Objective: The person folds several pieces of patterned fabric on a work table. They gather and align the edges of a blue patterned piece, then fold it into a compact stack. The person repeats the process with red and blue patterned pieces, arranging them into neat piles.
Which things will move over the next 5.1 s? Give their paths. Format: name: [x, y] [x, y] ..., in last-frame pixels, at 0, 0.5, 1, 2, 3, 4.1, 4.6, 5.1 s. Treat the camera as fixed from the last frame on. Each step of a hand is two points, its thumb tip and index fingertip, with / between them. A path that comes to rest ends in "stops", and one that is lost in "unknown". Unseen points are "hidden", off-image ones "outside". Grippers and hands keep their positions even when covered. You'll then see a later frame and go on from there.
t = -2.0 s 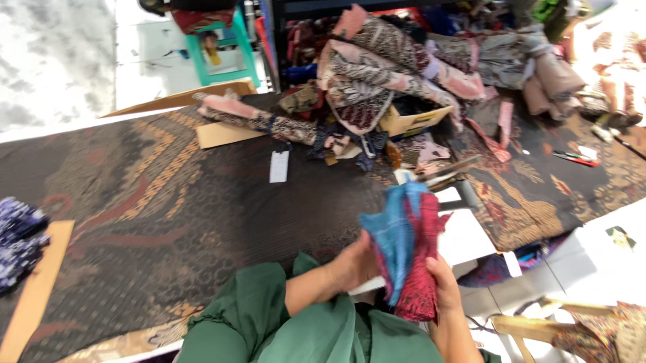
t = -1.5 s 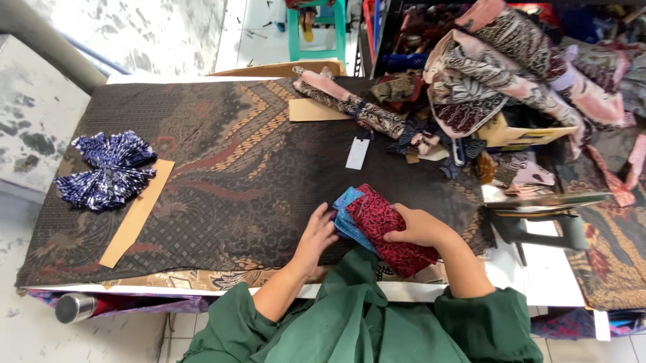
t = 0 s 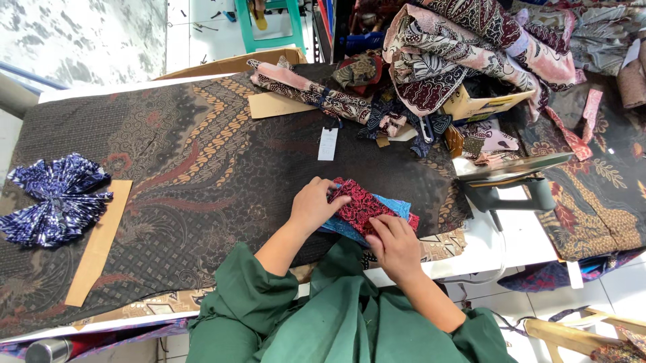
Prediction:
red patterned fabric stack: [362, 210] [364, 224] [351, 248] [292, 238] [231, 233] stops
red patterned fabric stack with pale edge: [413, 221] [413, 221] [413, 221] [413, 221] [413, 221] [413, 221] [349, 204] [356, 199]
blue patterned fabric piece: [392, 209] [392, 209] [392, 209] [392, 209] [358, 196] [410, 187] [402, 202] [402, 202]
left hand: [347, 198]/[334, 189] [333, 214]/[334, 209] [321, 244]/[332, 238] [260, 227]/[258, 220] [323, 202]/[322, 197] [303, 211]/[302, 194] [314, 225]/[318, 215] [319, 210]/[314, 197]
right hand: [367, 237]/[372, 222] [377, 223]/[380, 203] [384, 245]/[377, 234] [342, 237]/[341, 226] [367, 202]/[366, 203] [402, 195]/[404, 189] [359, 215]/[361, 202] [367, 207]/[368, 201]

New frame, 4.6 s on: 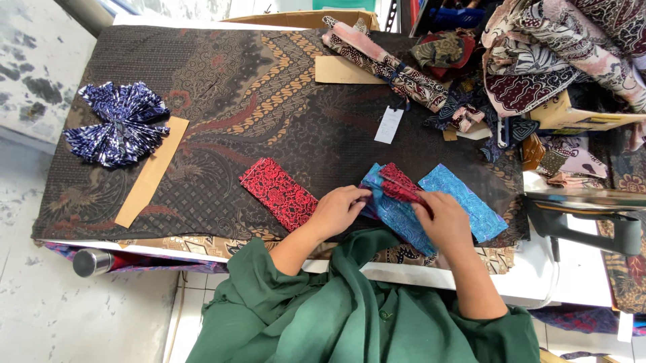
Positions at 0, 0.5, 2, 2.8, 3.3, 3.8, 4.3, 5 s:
red patterned fabric stack with pale edge: [406, 192] [413, 187] [422, 202] [422, 202] [414, 200] [413, 185] [453, 169] [414, 201]
blue patterned fabric piece: [464, 202] [464, 202] [476, 191] [375, 201] [326, 200] [329, 205] [342, 201] [332, 197]
left hand: [363, 205]/[368, 195] [371, 190]/[367, 175] outside [374, 214]/[391, 202] [313, 201]/[320, 193] [315, 206]/[323, 197] [336, 215]/[344, 205] [321, 204]/[329, 194]
right hand: [413, 205]/[417, 192] [423, 198]/[423, 192] [479, 200]/[495, 177] [403, 229]/[396, 204] [399, 214]/[411, 185] [420, 194]/[422, 183] [450, 187]/[447, 177] [390, 220]/[401, 193]

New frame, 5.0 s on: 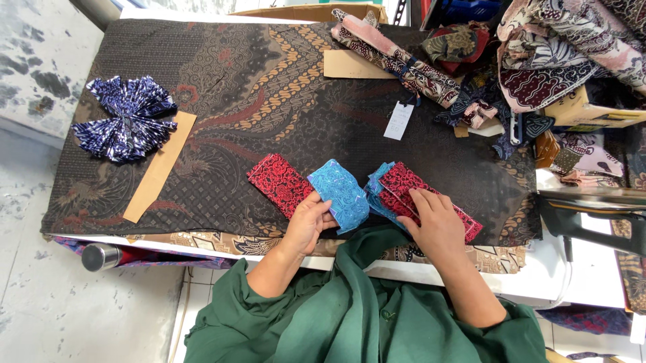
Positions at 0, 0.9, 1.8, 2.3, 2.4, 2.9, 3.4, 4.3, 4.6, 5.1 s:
red patterned fabric stack with pale edge: [424, 200] [428, 203] [424, 199] [423, 199] [425, 198] [517, 197] [483, 178] stops
blue patterned fabric piece: [340, 195] [358, 209] [360, 209] [379, 208] [376, 208] [376, 212] [349, 206] [351, 203] [411, 198] [414, 205]
left hand: [329, 202]/[337, 192] [351, 190]/[368, 187] [352, 183]/[370, 176] [369, 182]/[388, 174] [367, 180]/[385, 174] [365, 215]/[376, 207] [339, 204]/[349, 196] [345, 204]/[354, 193] [378, 188]/[380, 180] [398, 185]/[394, 164]
right hand: [399, 218]/[411, 191] [406, 208]/[414, 194] [421, 205]/[420, 197] [422, 205]/[420, 198] [426, 205]/[424, 199] [534, 213]/[533, 192] [460, 195]/[471, 178] [378, 244]/[394, 205] [422, 226]/[419, 219] [426, 219]/[414, 199]

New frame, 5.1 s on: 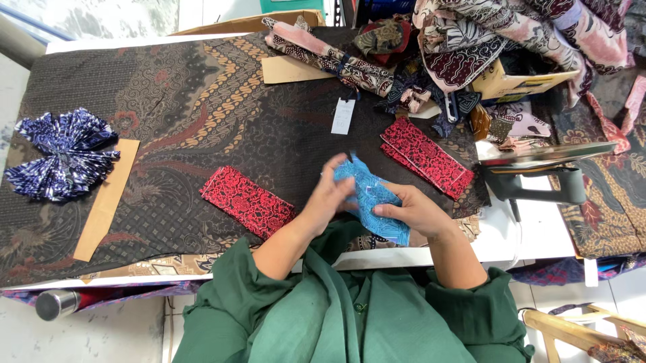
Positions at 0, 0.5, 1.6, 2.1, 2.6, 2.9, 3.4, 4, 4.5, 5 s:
red patterned fabric stack with pale edge: [427, 158] [427, 158] [427, 158] [424, 161] [431, 162] [429, 162] [429, 162] [431, 163] [432, 166] [412, 158]
blue patterned fabric piece: [371, 200] [377, 219] [379, 199] stops
blue patterned fabric stack: [369, 209] [369, 226] [378, 202] stops
left hand: [348, 182]/[343, 164] [359, 210]/[364, 193] [335, 178]/[324, 150] [322, 188]/[318, 172] [403, 133]/[394, 120] [397, 136]/[388, 128] [394, 140]/[388, 135] [394, 145]/[388, 133] [407, 154]/[402, 137] [391, 152]/[399, 143]
right hand: [377, 210]/[365, 194] [381, 227]/[368, 201] [403, 203]/[413, 185] [438, 164]/[450, 150] [474, 198]/[476, 189] [468, 198]/[473, 189] [456, 184]/[466, 190] [463, 185]/[481, 180] [463, 184]/[485, 163] [438, 177]/[442, 166]

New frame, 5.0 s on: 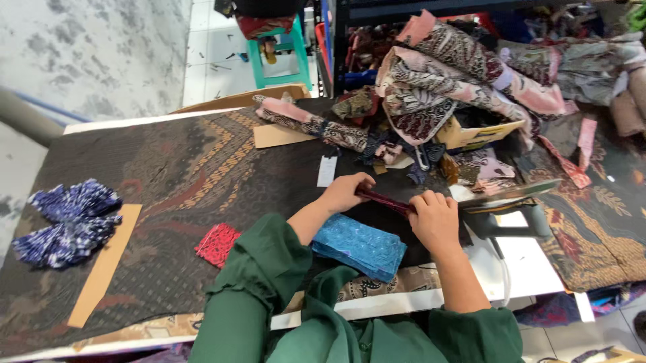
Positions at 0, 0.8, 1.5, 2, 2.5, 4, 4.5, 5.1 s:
red patterned fabric stack: [221, 245] [227, 253] [233, 260] [244, 235] stops
red patterned fabric stack with pale edge: [386, 201] [218, 264] [193, 274] [178, 270] [231, 249] [189, 253] [203, 251] [203, 251]
blue patterned fabric stack: [359, 248] [359, 248] [359, 248] [359, 248] [359, 248] [351, 243] [344, 233] [345, 238]
left hand: [366, 196]/[372, 188] [202, 254]/[208, 240] [180, 257]/[181, 245] [167, 260]/[174, 244] [216, 240]/[207, 227] [241, 255]/[231, 237] [310, 252]/[305, 243] [301, 229]/[301, 230]
right hand: [410, 217]/[413, 207] [272, 268]/[266, 260] [250, 263]/[257, 251] [253, 241]/[254, 225] [261, 262]/[261, 238] [346, 242]/[357, 224] [333, 249]/[339, 235] [333, 236]/[335, 234]

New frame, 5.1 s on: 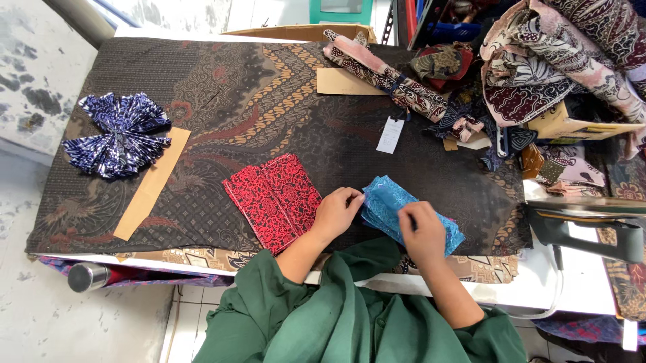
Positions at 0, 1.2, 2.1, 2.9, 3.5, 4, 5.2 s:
blue patterned fabric stack: [410, 216] [421, 213] [514, 215] [423, 217] [439, 217] [406, 214] [409, 218]
left hand: [362, 197]/[360, 197] [402, 186]/[398, 188] [407, 221]/[421, 207] [387, 198]/[398, 181] [400, 180]/[390, 185] [370, 190]/[393, 188] [372, 198]/[375, 187]
right hand: [400, 212]/[403, 211] [398, 210]/[415, 206] [528, 219]/[528, 209] [420, 234]/[412, 210] [419, 235]/[415, 210] [427, 241]/[442, 217] [449, 221]/[457, 215]

